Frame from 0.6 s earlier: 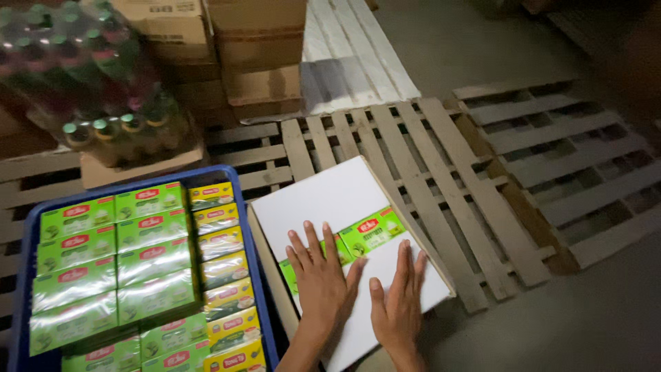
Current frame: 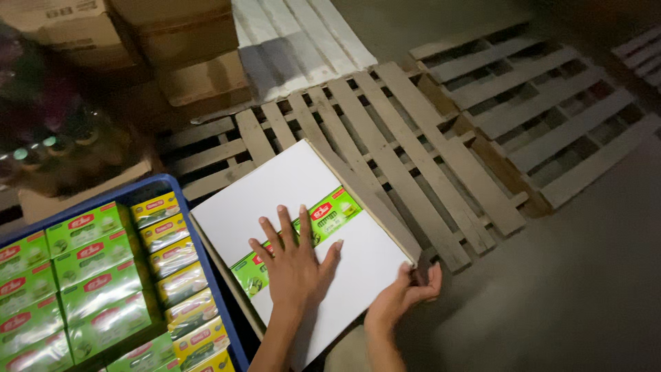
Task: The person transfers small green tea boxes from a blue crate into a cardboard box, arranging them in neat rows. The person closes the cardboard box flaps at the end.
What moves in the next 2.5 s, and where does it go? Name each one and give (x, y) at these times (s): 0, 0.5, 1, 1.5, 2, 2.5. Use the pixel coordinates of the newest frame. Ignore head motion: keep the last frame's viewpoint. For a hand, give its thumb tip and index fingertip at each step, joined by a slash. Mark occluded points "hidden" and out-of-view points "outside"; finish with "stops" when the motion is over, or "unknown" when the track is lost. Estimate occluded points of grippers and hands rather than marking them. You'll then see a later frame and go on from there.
white cardboard box: (305, 248) (301, 248) (300, 250) (305, 244) (311, 241) (323, 238)
left hand: (340, 247)/(303, 212) (303, 243)/(278, 216) (327, 250)/(307, 218) (329, 328)/(316, 292) (296, 366)/(290, 362) (316, 346)/(294, 354)
right hand: (405, 274)/(429, 273) (446, 274)/(395, 260) (346, 267)/(352, 233) (325, 279)/(311, 247) (339, 267)/(325, 236) (362, 251)/(348, 220)

